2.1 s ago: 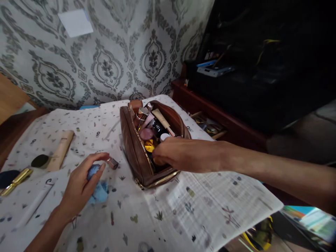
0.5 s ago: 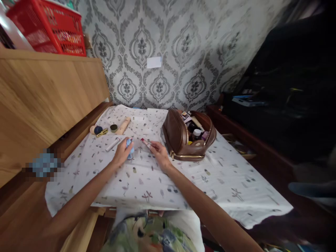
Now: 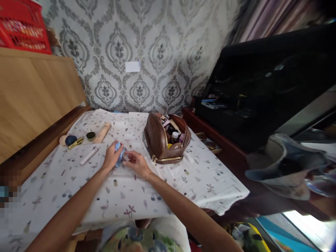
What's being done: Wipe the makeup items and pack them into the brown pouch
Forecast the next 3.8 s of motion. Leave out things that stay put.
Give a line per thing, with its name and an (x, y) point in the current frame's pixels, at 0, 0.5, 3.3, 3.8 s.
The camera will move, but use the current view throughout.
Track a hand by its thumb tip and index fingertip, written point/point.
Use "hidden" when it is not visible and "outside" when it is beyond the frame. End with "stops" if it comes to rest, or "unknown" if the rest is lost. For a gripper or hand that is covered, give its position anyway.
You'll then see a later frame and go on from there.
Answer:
light blue wiping cloth: (119, 154) (124, 154) (136, 154) (128, 161)
small red lip gloss bottle: (126, 157) hidden (165, 140) (194, 128)
left hand: (124, 144)/(121, 146) (129, 148)/(127, 143) (143, 145)/(135, 152) (134, 151)/(130, 155)
right hand: (122, 163)/(125, 154) (127, 154)/(127, 156) (163, 145)/(160, 140) (192, 132)/(190, 130)

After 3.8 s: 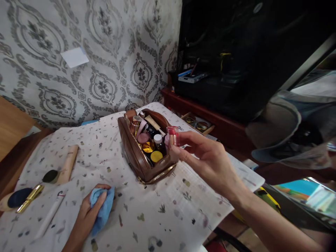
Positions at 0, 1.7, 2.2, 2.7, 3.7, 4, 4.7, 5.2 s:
light blue wiping cloth: (103, 206) (107, 204) (102, 205) (40, 196) (16, 198) (14, 200) (54, 204) (98, 209)
beige jar with navy lid: (16, 200) (16, 200) (16, 200) (16, 200) hidden hidden (108, 178) (121, 182)
left hand: (106, 189)/(107, 190) (109, 189)/(110, 191) (105, 191)/(109, 191) (41, 181)/(41, 183) (29, 188)/(22, 189) (24, 191)/(18, 192) unknown
right hand: (171, 147)/(168, 139) (150, 151)/(146, 150) unknown

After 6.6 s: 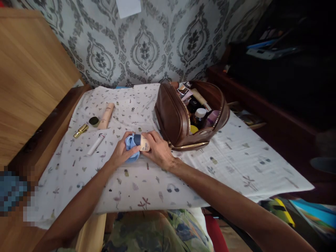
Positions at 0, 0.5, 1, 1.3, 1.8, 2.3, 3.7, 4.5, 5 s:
light blue wiping cloth: (131, 148) (130, 148) (129, 148) (128, 145) (125, 152) hidden (167, 91) (169, 91) (169, 86)
beige jar with navy lid: (141, 142) (144, 143) (142, 144) (141, 145) (136, 148) (152, 141) (189, 83) hidden hidden
left hand: (140, 146)/(135, 137) (137, 144)/(137, 136) (134, 142)/(137, 135) (132, 140)/(135, 133) (130, 134)/(139, 140) unknown
right hand: (142, 149)/(140, 136) (138, 152)/(141, 139) (140, 145)/(138, 144) (137, 156)/(137, 140) (136, 164)/(135, 138) (163, 156)/(166, 123) (194, 89)/(191, 76) (177, 103)/(170, 91) (178, 101)/(172, 90)

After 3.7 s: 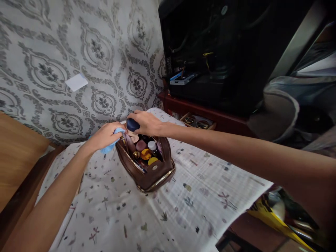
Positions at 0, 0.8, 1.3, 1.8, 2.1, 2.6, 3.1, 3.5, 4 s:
light blue wiping cloth: (112, 143) (114, 141) (108, 141) (85, 196) (79, 196) (78, 184) (64, 192) (97, 202) (95, 213)
small jar with dark green lid: (63, 191) (63, 191) (63, 191) (63, 191) (63, 191) (63, 191) (89, 191) (116, 190) (115, 202)
left hand: (121, 133)/(125, 134) (120, 132)/(127, 131) (111, 131)/(116, 125) (88, 189)/(91, 182) (77, 199)/(81, 187) (76, 177)/(76, 173) (65, 186)/(66, 185) (96, 196)/(99, 194) (93, 196)/(96, 196)
right hand: (135, 131)/(129, 122) (136, 141)/(126, 133) (135, 139)/(127, 132) unknown

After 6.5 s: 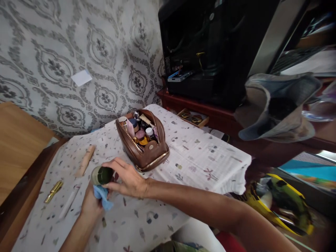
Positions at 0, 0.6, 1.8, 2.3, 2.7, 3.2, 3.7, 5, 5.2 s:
light blue wiping cloth: (102, 196) (129, 129) (117, 147) hidden hidden hidden hidden (70, 172) (57, 188)
small jar with dark green lid: (102, 176) (140, 115) (143, 117) (139, 130) (137, 131) (137, 130) (137, 130) hidden hidden
left hand: (104, 172)/(104, 176) (126, 130)/(132, 122) (134, 137)/(136, 136) (125, 145)/(127, 151) (124, 145)/(125, 151) (125, 145)/(126, 151) (126, 144)/(126, 150) (70, 174)/(69, 169) (58, 188)/(58, 184)
right hand: (100, 189)/(100, 167) (137, 122)/(142, 109) (144, 122)/(140, 111) (141, 131)/(139, 129) (141, 136)/(138, 131) (137, 133)/(138, 129) (138, 126)/(137, 125) (111, 187)/(109, 189) (105, 188)/(107, 190)

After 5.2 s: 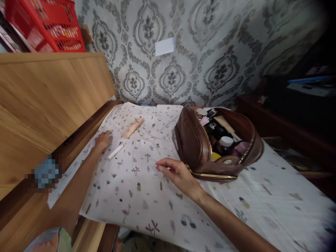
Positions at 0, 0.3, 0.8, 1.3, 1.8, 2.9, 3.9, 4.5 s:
light blue wiping cloth: (110, 136) (108, 137) (150, 159) (144, 157) (147, 163) (153, 155) (152, 163) (150, 162)
gold cosmetic tube: (106, 135) (108, 134) (156, 146) (151, 163) (153, 169) (163, 161) (159, 156) (165, 160)
left hand: (111, 136)/(111, 133) (109, 139)/(109, 135) (156, 149)/(159, 145) (146, 141)/(149, 145) (152, 145)/(153, 160) (162, 158)/(159, 156) (158, 155)/(156, 155) (155, 149)/(150, 152)
right hand: (158, 167)/(155, 167) (150, 167)/(150, 166) (157, 166)/(153, 155) (154, 169)/(151, 167) (153, 171)/(153, 170) (164, 157)/(164, 162) (166, 158)/(167, 159) (160, 165)/(166, 160)

